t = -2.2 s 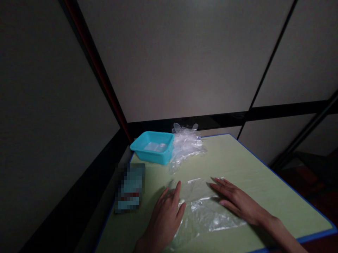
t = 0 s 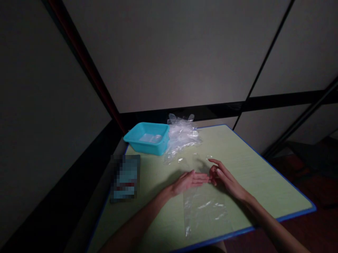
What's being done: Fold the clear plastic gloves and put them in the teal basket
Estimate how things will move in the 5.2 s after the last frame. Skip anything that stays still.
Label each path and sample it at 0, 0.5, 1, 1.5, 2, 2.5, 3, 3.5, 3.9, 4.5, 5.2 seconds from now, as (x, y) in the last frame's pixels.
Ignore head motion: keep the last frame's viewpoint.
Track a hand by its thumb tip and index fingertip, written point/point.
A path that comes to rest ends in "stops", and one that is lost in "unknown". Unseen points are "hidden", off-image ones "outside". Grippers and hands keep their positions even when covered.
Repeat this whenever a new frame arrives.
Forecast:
clear plastic glove: (204, 197) (204, 195) (203, 197) (199, 174) (198, 171) (198, 174) (196, 174) (196, 172) (198, 171) (194, 168) (195, 170)
left hand: (196, 169)/(208, 177) (190, 163)/(206, 174) (188, 166)/(204, 178) (183, 161)/(202, 176) (190, 167)/(199, 169) (189, 166)/(198, 168) (187, 164)/(193, 164) (186, 164)/(177, 147) (190, 177)/(191, 159) (204, 203)/(199, 177) (190, 192)/(194, 182)
right hand: (217, 170)/(209, 162) (216, 174)/(210, 171) (230, 241)/(213, 225) (209, 158)/(210, 166) (218, 175)/(215, 165) (213, 170)/(210, 163) (210, 173)/(208, 163) (212, 173)/(213, 165) (215, 178)/(211, 168) (206, 198)/(203, 174) (216, 180)/(212, 182)

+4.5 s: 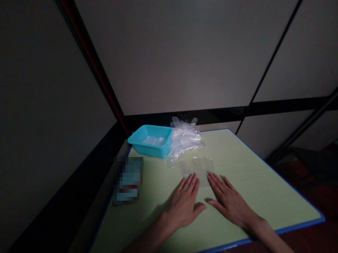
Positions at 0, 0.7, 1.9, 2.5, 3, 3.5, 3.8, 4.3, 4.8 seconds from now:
clear plastic glove: (198, 171) (199, 174) (195, 197) stops
left hand: (207, 208)/(203, 181) (194, 196)/(198, 186) (190, 173)/(194, 170) (185, 183)/(189, 187) (187, 186)/(190, 187) (187, 187)/(189, 187) (188, 187)/(189, 187) (187, 187)/(189, 187) (186, 185)/(187, 185)
right hand: (210, 202)/(207, 178) (220, 184)/(216, 187) (214, 194)/(206, 179) (222, 217)/(219, 216) unknown

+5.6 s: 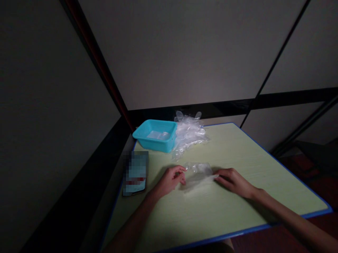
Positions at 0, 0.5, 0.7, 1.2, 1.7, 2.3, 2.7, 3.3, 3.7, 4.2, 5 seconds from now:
clear plastic glove: (199, 177) (197, 172) (197, 173) (196, 172) (195, 171) (196, 172) (198, 174) (200, 182) (198, 181) (198, 180) (196, 172)
left hand: (184, 175)/(186, 173) (181, 167)/(180, 166) (181, 168)/(180, 165) (179, 170)/(178, 166) (214, 184)/(208, 165) (197, 182)/(190, 163) (189, 184)/(186, 163) (194, 186)/(191, 168) (200, 196)/(193, 174) (195, 192)/(199, 182) (188, 178)/(190, 181)
right hand: (216, 178)/(215, 183) (213, 171)/(210, 162) (213, 171)/(208, 164) (201, 183)/(201, 164) (205, 181)/(200, 165) (201, 184)/(201, 164) (215, 170)/(207, 159) (220, 190)/(217, 192) (213, 194)/(215, 196) (213, 186)/(207, 186) (199, 168)/(199, 162)

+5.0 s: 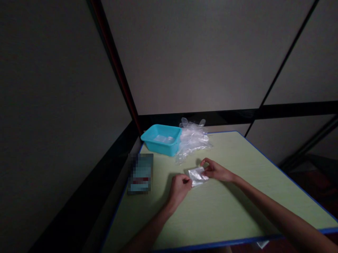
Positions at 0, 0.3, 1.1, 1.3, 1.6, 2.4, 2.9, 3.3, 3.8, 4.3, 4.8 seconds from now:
clear plastic glove: (198, 176) (196, 177) (193, 181) (194, 182) (194, 182) (194, 177) (197, 176) (194, 171) (186, 148) (168, 130) (160, 138)
left hand: (190, 181)/(192, 185) (190, 182)/(187, 177) (188, 186)/(191, 174) (195, 192)/(195, 175) (197, 195)/(195, 177) (193, 196)/(192, 175) (191, 174)/(192, 185) (187, 165)/(188, 169) (168, 149)/(169, 155) (161, 147)/(161, 150) (162, 149)/(162, 150)
right hand: (201, 172)/(201, 167) (202, 174)/(198, 167) (196, 198)/(189, 173) unknown

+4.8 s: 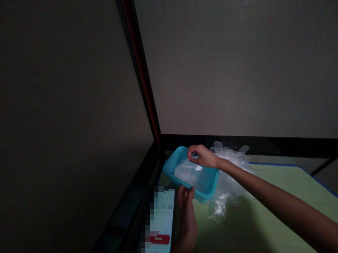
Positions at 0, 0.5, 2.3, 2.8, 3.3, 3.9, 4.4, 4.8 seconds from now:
clear plastic glove: (189, 170) (181, 171) (191, 170) stops
clear plastic glove: hidden hidden hidden (234, 169) (238, 177) outside outside outside
right hand: (190, 160)/(190, 161) (188, 177)/(186, 181) (250, 171)/(244, 172) (246, 176)/(248, 168) (253, 184)/(250, 178) outside (272, 239)/(273, 237) (278, 229)/(283, 233)

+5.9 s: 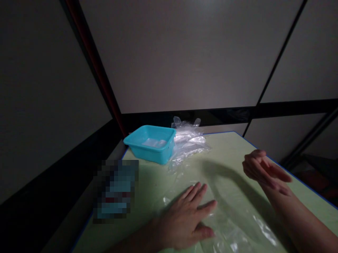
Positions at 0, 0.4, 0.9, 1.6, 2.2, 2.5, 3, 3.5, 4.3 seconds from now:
clear plastic glove: (217, 218) (209, 216) (202, 207) (200, 209) (201, 210) (200, 213) (204, 210) (201, 209) (195, 208)
left hand: (215, 230)/(218, 199) (210, 213)/(219, 211) (193, 190)/(199, 189) (191, 188)/(189, 172) (194, 191)/(188, 171) (195, 191)/(190, 169) outside/(194, 215) outside/(192, 211) (189, 180)/(188, 165)
right hand: (297, 188)/(243, 174) (195, 185)/(184, 180) (198, 179)/(192, 165) (190, 192)/(185, 173) (213, 183)/(208, 167) (214, 180)/(212, 164) (187, 224)/(180, 196) (222, 206)/(215, 181) (188, 183)/(188, 166)

